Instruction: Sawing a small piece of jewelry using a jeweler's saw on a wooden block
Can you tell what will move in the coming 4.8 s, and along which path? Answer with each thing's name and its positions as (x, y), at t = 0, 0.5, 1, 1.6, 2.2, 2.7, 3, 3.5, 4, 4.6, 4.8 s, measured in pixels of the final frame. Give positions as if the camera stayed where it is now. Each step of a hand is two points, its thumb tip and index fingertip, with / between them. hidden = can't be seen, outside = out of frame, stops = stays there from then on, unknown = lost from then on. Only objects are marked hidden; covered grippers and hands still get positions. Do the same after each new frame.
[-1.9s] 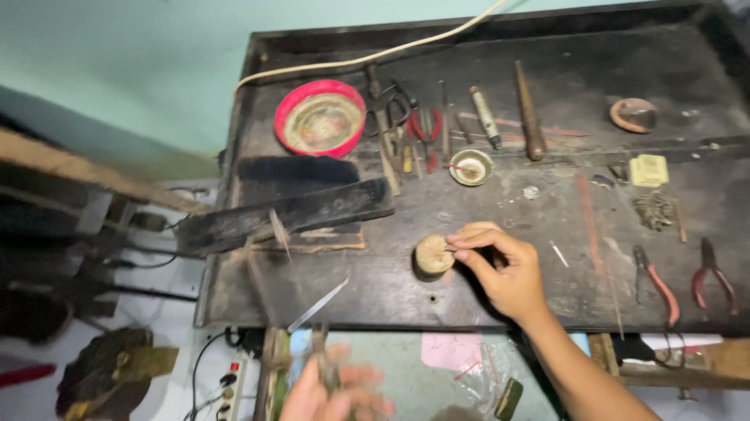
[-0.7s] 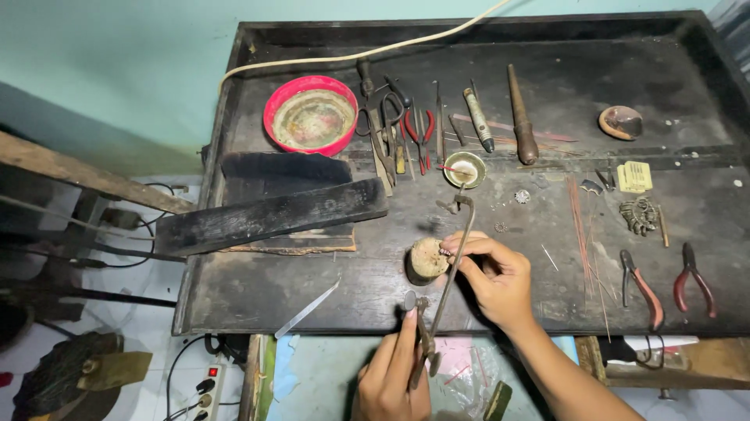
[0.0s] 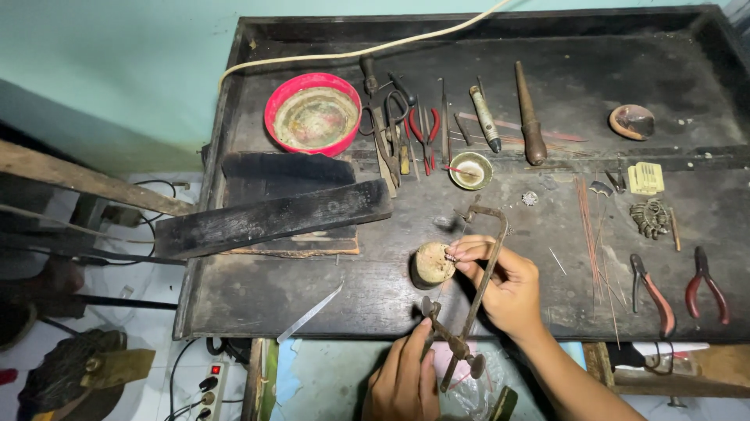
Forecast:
jeweler's saw: (473, 310) (473, 305) (483, 308) (490, 300) (488, 300) (489, 315) (492, 301) (494, 309) (493, 323) (493, 322) (489, 339)
left hand: (427, 350)/(428, 321) (425, 348)/(431, 323) (427, 357)/(434, 326) (436, 346)/(441, 313) (435, 342)/(441, 306) (432, 356)/(437, 325) (438, 345)/(440, 310) (434, 348)/(440, 318) (428, 353)/(438, 333) (429, 353)/(439, 333) (421, 373)/(431, 353)

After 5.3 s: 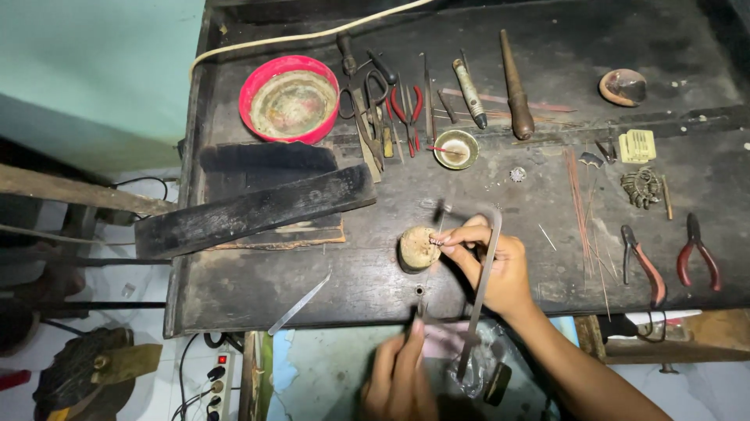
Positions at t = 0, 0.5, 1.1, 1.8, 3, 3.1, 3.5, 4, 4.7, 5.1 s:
jeweler's saw: (476, 313) (476, 305) (477, 299) (471, 325) (411, 290) (403, 294) (384, 294) (374, 298) stops
left hand: (415, 350)/(424, 326) (418, 344)/(417, 320) (417, 337)/(420, 308) (406, 365)/(418, 339) (414, 347)/(413, 319) (412, 354)/(409, 326) (408, 354)/(411, 331) (404, 363)/(409, 338) (407, 358)/(410, 334) (402, 362)/(409, 337)

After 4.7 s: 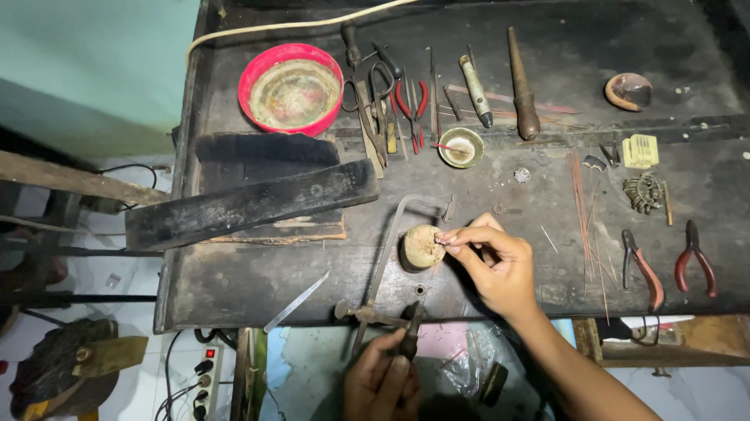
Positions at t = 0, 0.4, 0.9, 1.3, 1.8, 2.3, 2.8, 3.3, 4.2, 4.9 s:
jeweler's saw: (373, 292) (371, 296) (351, 305) (354, 304) (354, 303) (353, 303) (353, 303) (352, 303) (475, 324) (475, 299)
small metal jewelry piece: (441, 240) (440, 240) (441, 239) (455, 235) (476, 254) (476, 259) (476, 256) (476, 259) (442, 238) (440, 240)
left hand: (404, 359)/(407, 334) (399, 363)/(406, 337) (384, 362)/(387, 341) (386, 362)/(386, 337) (388, 361)/(385, 337) (388, 360)/(387, 337) (387, 360)/(386, 338) (387, 361)/(385, 338) (409, 361)/(411, 336) (414, 330)/(417, 305)
right hand: (449, 245)/(450, 242) (448, 245)/(449, 243) (449, 246)/(451, 245) (459, 243)/(478, 242) (475, 266)/(508, 263) (473, 270)/(509, 268) (473, 267)/(502, 265) (490, 261)/(483, 257) (453, 237)/(448, 239) (452, 243)/(451, 240)

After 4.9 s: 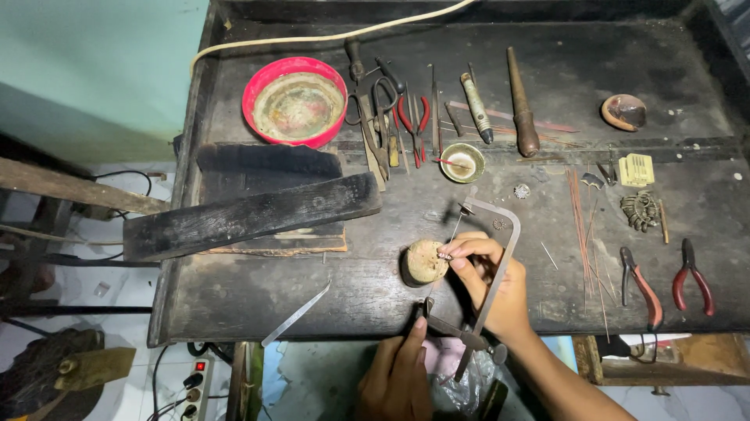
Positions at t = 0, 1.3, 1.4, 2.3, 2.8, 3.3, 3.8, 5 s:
jeweler's saw: (482, 316) (484, 322) (484, 324) (474, 348) (481, 334) (480, 335) (481, 338) (476, 312)
left hand: (419, 347)/(422, 321) (415, 357)/(425, 328) (414, 357)/(425, 332) (405, 385)/(411, 362) (403, 366)/(421, 348) (408, 372)/(419, 342) (418, 371)/(421, 342) (419, 357)/(425, 320)

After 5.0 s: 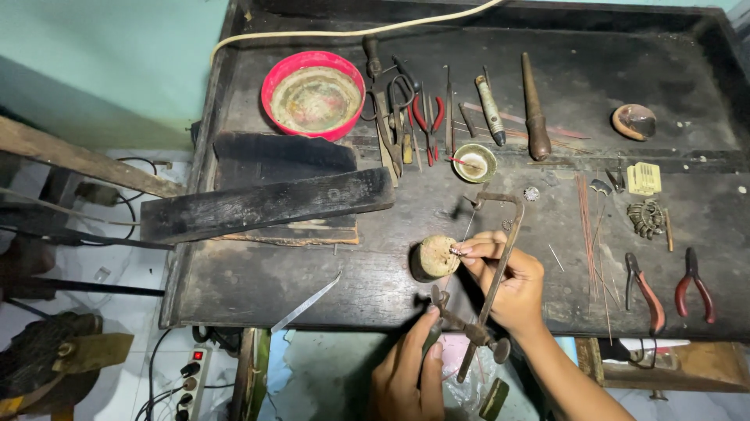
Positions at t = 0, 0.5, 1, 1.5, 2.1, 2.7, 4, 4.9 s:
jeweler's saw: (487, 304) (488, 296) (487, 307) (488, 322) (486, 338) (498, 311) (491, 327) (488, 332)
left hand: (431, 345)/(437, 311) (435, 338)/(438, 302) (429, 346)/(433, 313) (427, 356)/(431, 325) (419, 371)/(427, 343) (433, 347)/(436, 313) (436, 368)/(436, 374) (431, 368)/(429, 370)

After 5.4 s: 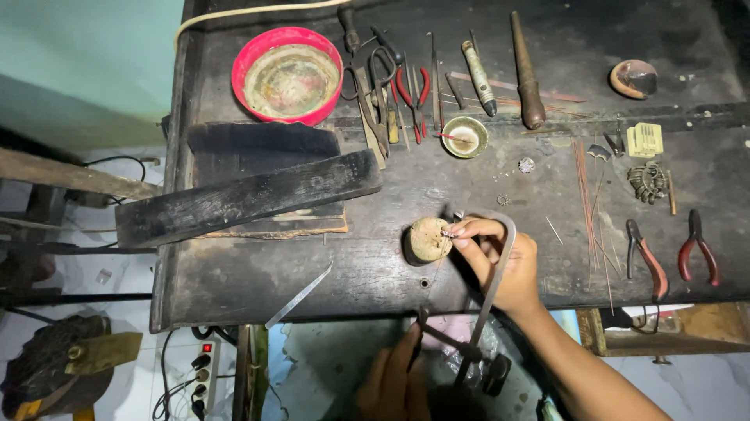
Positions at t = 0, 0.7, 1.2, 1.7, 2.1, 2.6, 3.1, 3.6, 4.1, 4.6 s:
jeweler's saw: (479, 325) (481, 318) (483, 312) (478, 319) (486, 303) (481, 307) (453, 303) (397, 297) (380, 285) (375, 288)
left hand: (416, 358)/(421, 331) (420, 356)/(426, 331) (418, 346)/(421, 318) (415, 354)/(417, 328) (420, 339)/(423, 307) (420, 339)/(420, 307) (414, 346)/(414, 312) (400, 363)/(407, 339) (407, 338)/(417, 317) (400, 353)/(412, 329)

